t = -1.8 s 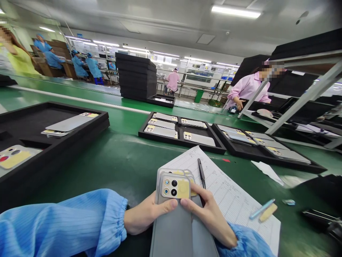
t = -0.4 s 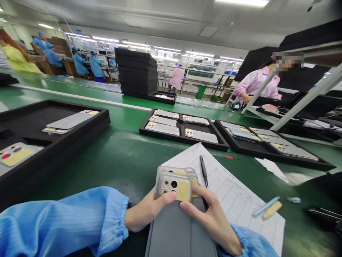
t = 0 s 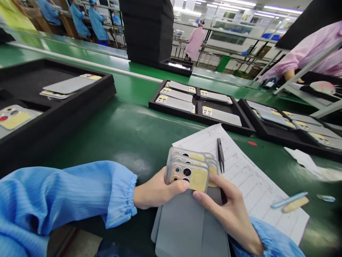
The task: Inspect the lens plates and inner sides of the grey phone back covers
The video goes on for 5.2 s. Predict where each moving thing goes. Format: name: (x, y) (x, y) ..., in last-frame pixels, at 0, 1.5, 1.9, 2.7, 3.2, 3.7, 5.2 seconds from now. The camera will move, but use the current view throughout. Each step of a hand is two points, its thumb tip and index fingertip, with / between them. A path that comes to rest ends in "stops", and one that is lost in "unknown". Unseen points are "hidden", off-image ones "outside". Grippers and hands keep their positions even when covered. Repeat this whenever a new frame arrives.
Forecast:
left hand: (193, 182)/(204, 167) (188, 184)/(204, 167) (190, 183)/(203, 165) (192, 179)/(202, 168) (189, 181)/(198, 172) (188, 177)/(194, 164) (189, 179)/(192, 157)

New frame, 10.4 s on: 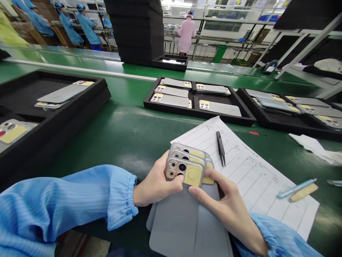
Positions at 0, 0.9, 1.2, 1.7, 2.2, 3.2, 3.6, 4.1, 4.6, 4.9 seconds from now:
stack of grey phone back covers: (189, 202) (190, 202) (188, 204) (188, 204) (187, 204) (189, 204) (190, 204) (190, 204) (197, 201) (199, 200)
left hand: (186, 176)/(188, 155) (186, 176)/(188, 155) (184, 178)/(188, 157) (185, 179)/(188, 159) (187, 179)/(189, 157) (188, 176)/(191, 157) (187, 176)/(190, 156) (187, 174)/(191, 154) (193, 180)/(192, 171) (191, 174)/(188, 164)
right hand: (192, 186)/(193, 178) (193, 187)/(195, 179) (192, 187)/(193, 180) (190, 189)/(191, 180) (190, 188)/(190, 178) (192, 187)/(191, 177) (192, 187)/(191, 178) (191, 187)/(192, 178) (197, 178)/(197, 171) (195, 179)/(195, 173)

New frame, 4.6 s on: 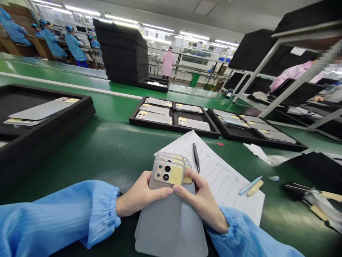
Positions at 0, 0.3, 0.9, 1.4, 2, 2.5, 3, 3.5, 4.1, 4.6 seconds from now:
stack of grey phone back covers: (176, 207) (177, 206) (174, 204) (176, 206) (175, 206) (174, 206) (169, 205) (168, 204) (168, 206) (167, 208)
grey phone back cover with yellow lens plate: (161, 210) (162, 209) (161, 209) (162, 209) (161, 209) (161, 210) (160, 211) (160, 212) (159, 214) (157, 216)
left hand: (172, 188)/(172, 180) (170, 182)/(168, 174) (161, 179)/(164, 180) (162, 175)/(163, 178) (162, 175)/(162, 177) (160, 177)/(161, 179) (158, 180)/(160, 181) (158, 180)/(160, 182) (159, 182)/(161, 182) (163, 171)/(163, 153)
right hand: (175, 185)/(176, 179) (174, 186)/(174, 181) (173, 187)/(172, 183) (173, 187)/(171, 182) (172, 185)/(172, 181) (172, 188)/(172, 184) (173, 190)/(174, 184) (176, 192)/(177, 187) (174, 192)/(175, 187) (172, 193)/(173, 187)

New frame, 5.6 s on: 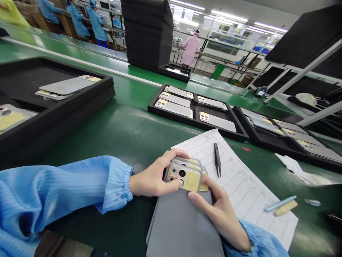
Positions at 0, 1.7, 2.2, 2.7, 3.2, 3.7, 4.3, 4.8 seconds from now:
stack of grey phone back covers: (190, 213) (208, 213) (211, 220) (210, 212) (209, 201) (203, 213) (206, 218) (203, 217)
grey phone back cover with yellow lens plate: (175, 214) (184, 199) (188, 205) (196, 204) (211, 200) hidden hidden hidden
grey phone back cover with yellow lens plate: hidden hidden hidden (163, 182) (169, 197) (173, 211) (180, 212) (178, 212)
right hand: (190, 192)/(190, 187) (197, 187)/(191, 178) (193, 192)/(188, 176) (204, 183)/(197, 167) (215, 175)/(206, 168) (202, 183)/(210, 153) (200, 188)/(187, 184) (195, 193)/(188, 185)

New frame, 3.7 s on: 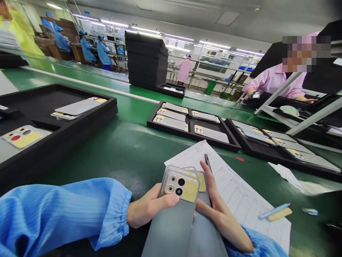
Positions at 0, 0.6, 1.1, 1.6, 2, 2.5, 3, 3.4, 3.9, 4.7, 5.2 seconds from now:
stack of grey phone back covers: (200, 223) (203, 227) (200, 227) (196, 222) (198, 222) (213, 203) (210, 204) (205, 211) stops
grey phone back cover with yellow lens plate: hidden hidden hidden (171, 219) (161, 219) (170, 218) (169, 216) (168, 221) (169, 220) (167, 223) (167, 223)
grey phone back cover with yellow lens plate: (171, 220) (177, 221) (176, 222) (179, 220) (187, 223) (214, 207) (212, 212) (208, 219) (208, 219) stops
left hand: (182, 197)/(195, 199) (184, 198)/(198, 197) (185, 198)/(197, 191) (183, 189)/(192, 192) (183, 191)/(190, 191) (183, 193)/(188, 196) (181, 193)/(181, 201) (181, 188)/(177, 200) (181, 195)/(170, 202) (181, 196)/(172, 205) (183, 202)/(179, 206)
right hand: (197, 192)/(204, 163) (196, 197)/(184, 194) (191, 203)/(186, 195) (190, 199)/(185, 188) (193, 197)/(189, 187) (223, 182)/(219, 173) (217, 186)/(213, 174) (210, 190)/(205, 181) (207, 193)/(203, 184) (205, 193)/(199, 186) (205, 194)/(200, 185)

